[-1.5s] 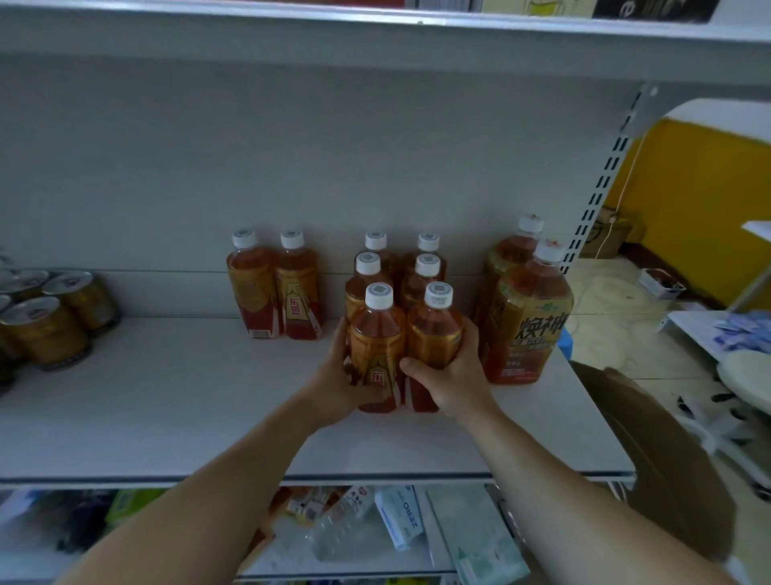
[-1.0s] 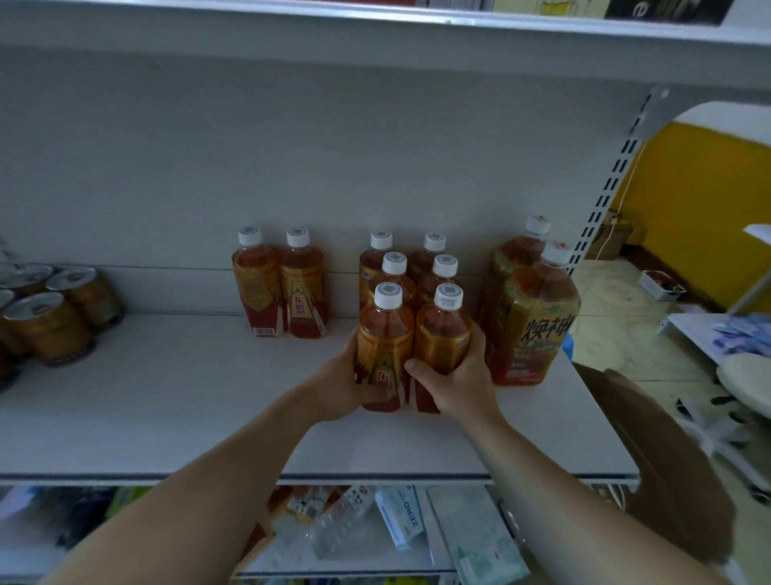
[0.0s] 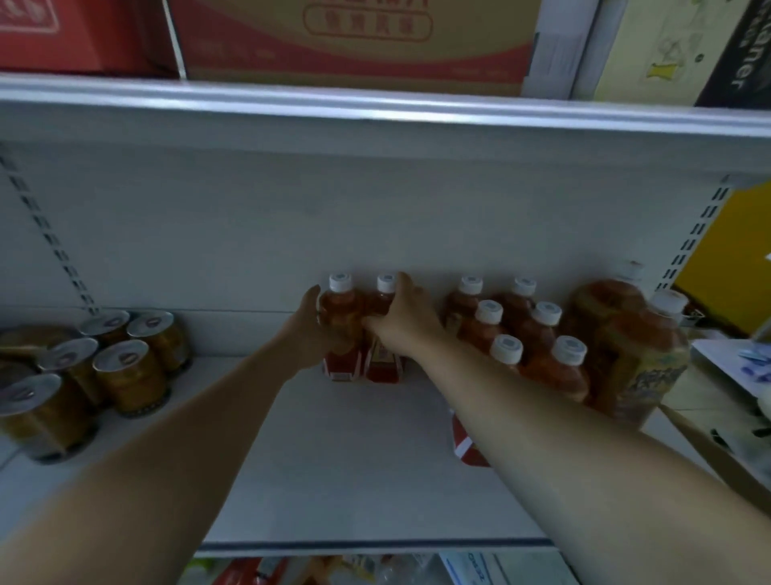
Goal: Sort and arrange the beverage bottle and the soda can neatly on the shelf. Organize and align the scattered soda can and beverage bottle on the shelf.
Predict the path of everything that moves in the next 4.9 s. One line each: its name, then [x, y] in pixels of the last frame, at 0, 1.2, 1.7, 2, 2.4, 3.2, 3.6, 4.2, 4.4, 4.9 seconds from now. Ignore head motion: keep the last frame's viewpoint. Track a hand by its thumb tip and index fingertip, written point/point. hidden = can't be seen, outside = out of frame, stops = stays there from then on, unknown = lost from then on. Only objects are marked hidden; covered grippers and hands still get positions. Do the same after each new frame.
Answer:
small amber tea bottle: [341, 328] [350, 329] [333, 363] [345, 412] [445, 466] [499, 448] [499, 428] stops
small amber tea bottle: [383, 329] [391, 329] [379, 363] [404, 415] [534, 478] [584, 460] stops
left hand: [362, 345]/[322, 290] [361, 354]/[343, 304] [341, 388]/[328, 345] [347, 460]/[336, 399] [458, 519]/[441, 449] [513, 498]/[511, 435] [498, 471]/[440, 385] outside outside outside
right hand: [358, 314]/[396, 274] [374, 325]/[401, 296] [356, 359]/[382, 325] [377, 419]/[400, 389] [505, 482]/[523, 433] [556, 485]/[585, 418] [576, 430]/[610, 353] outside/[60, 317] outside outside

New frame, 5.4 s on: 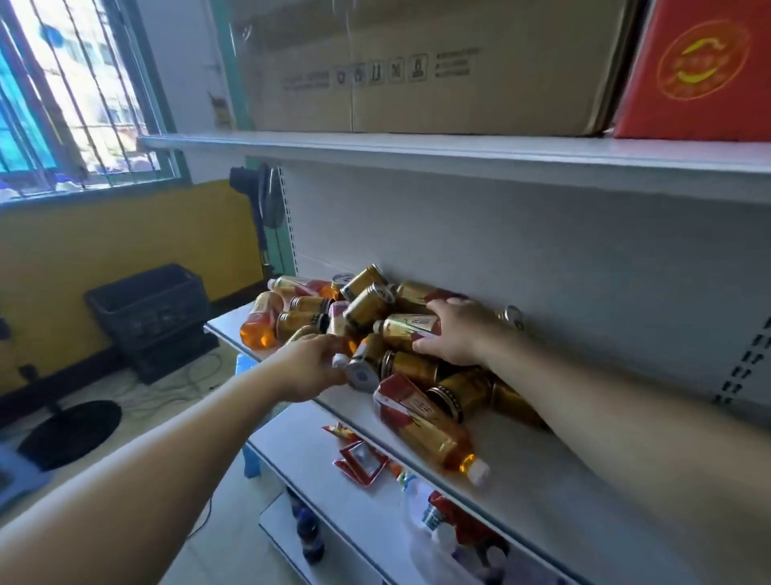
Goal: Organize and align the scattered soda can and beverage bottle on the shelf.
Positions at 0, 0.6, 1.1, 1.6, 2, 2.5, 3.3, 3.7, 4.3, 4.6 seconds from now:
gold soda can: [367, 306] [369, 299] [373, 298] [384, 295] [399, 294] [513, 407] outside outside outside outside
small amber tea bottle: [416, 330] [414, 336] [422, 333] [443, 306] [450, 309] [631, 491] outside outside outside outside
left hand: [352, 369]/[344, 338] [369, 317]/[365, 292] [374, 316]/[366, 294] [389, 313]/[385, 299] [401, 314]/[401, 295] [512, 438]/[517, 396] outside outside outside outside
right hand: [410, 339]/[428, 299] [398, 343]/[417, 311] [406, 340]/[423, 302] [415, 314]/[436, 293] [414, 306]/[427, 296] [574, 468]/[630, 465] outside outside outside outside

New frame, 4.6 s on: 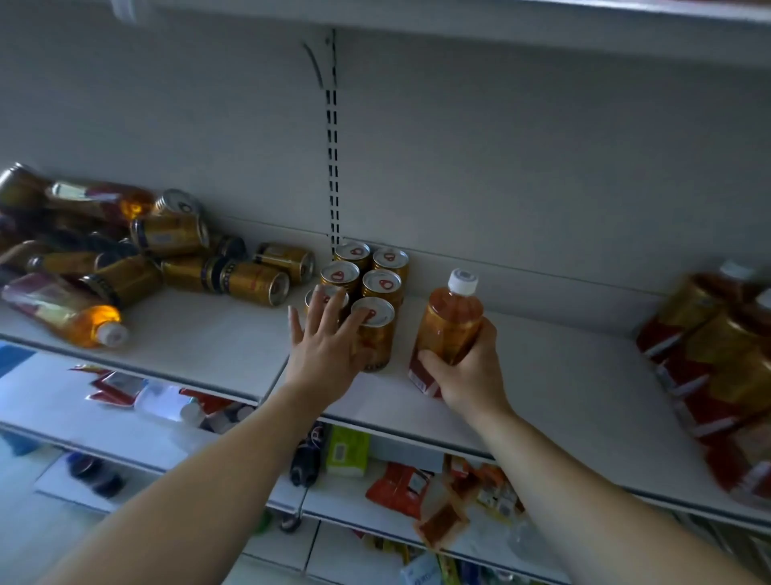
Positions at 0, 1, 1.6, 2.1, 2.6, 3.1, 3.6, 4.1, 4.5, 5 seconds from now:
small amber tea bottle: [447, 333] [613, 422] [698, 424] [649, 351] [646, 330] [646, 330] [634, 312] [627, 305] [625, 298] [640, 300]
left hand: [366, 347]/[362, 299] [498, 440]/[488, 387] [567, 448]/[540, 388] [561, 443]/[533, 383] stops
right hand: [421, 353]/[458, 320] [571, 425]/[634, 406] [657, 433]/[713, 400] [623, 368]/[671, 343] [611, 352]/[669, 338] [622, 320]/[699, 269] [602, 314]/[676, 304] [592, 336]/[648, 332] [594, 329]/[643, 328] [600, 330]/[652, 317]

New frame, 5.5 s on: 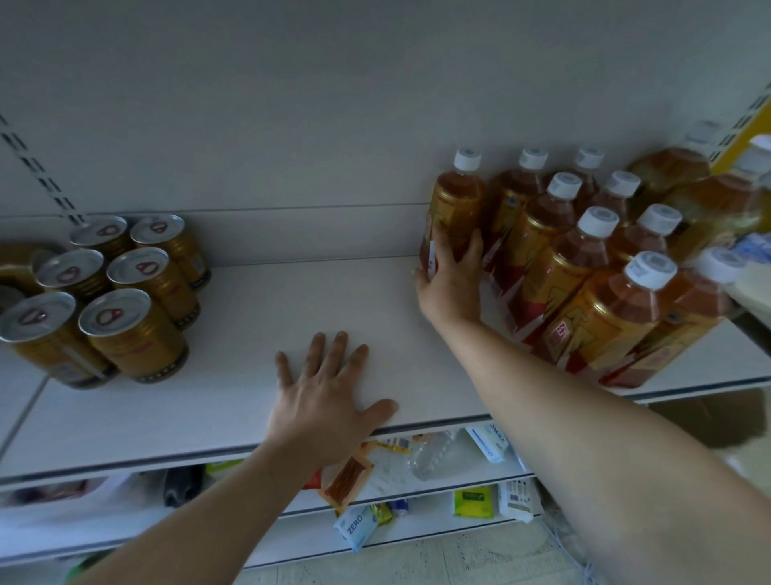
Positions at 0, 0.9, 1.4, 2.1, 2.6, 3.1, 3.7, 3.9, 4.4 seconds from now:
left hand: [393, 392]/[362, 332] [394, 395]/[362, 333] [394, 395]/[363, 333] [390, 397]/[365, 336] [169, 476]/[150, 385] outside outside outside outside
right hand: [417, 268]/[434, 224] [435, 244]/[489, 229] [450, 248]/[493, 238] [418, 303]/[455, 266] [233, 367]/[271, 292] outside outside outside outside

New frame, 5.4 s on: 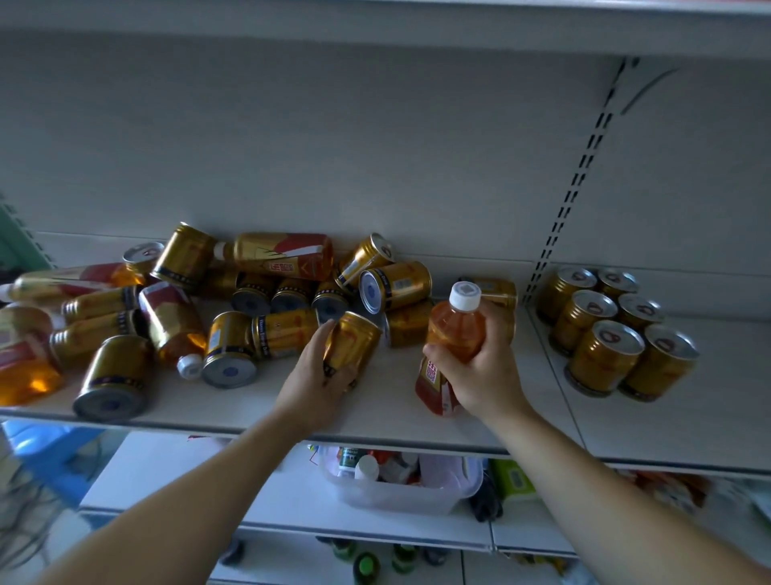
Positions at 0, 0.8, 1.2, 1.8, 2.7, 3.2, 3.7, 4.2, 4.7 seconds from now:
gold soda can: [349, 346] [379, 382] [536, 423] outside [762, 402] [667, 412] [634, 399] [659, 407] [659, 407]
small amber tea bottle: [449, 350] [480, 372] [703, 454] outside outside outside outside outside outside
left hand: [351, 366]/[334, 320] [394, 418]/[374, 354] [553, 470]/[538, 393] outside outside/[747, 376] [683, 438]/[647, 387] [660, 426]/[599, 376] outside/[745, 400] outside
right hand: [423, 347]/[458, 299] [453, 389]/[492, 361] [646, 457]/[689, 437] outside outside outside outside outside outside

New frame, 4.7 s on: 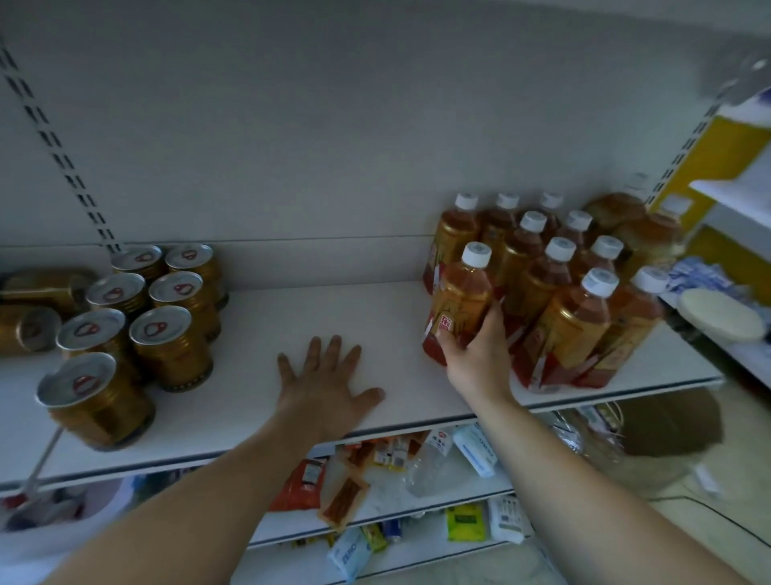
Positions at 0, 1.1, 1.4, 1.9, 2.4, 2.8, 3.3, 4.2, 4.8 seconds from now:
small amber tea bottle: [459, 305] [464, 264] [464, 265] [468, 264] [468, 270] [468, 270] hidden hidden hidden
left hand: [380, 385]/[357, 339] [382, 384]/[359, 338] [381, 384]/[358, 338] [380, 384]/[359, 338] [373, 387]/[356, 339] [265, 333]/[258, 265] outside outside outside
right hand: [438, 325]/[482, 292] [446, 302]/[495, 287] [450, 305]/[494, 294] [447, 304]/[494, 297] [425, 310]/[474, 289] [302, 276]/[341, 237] outside outside outside

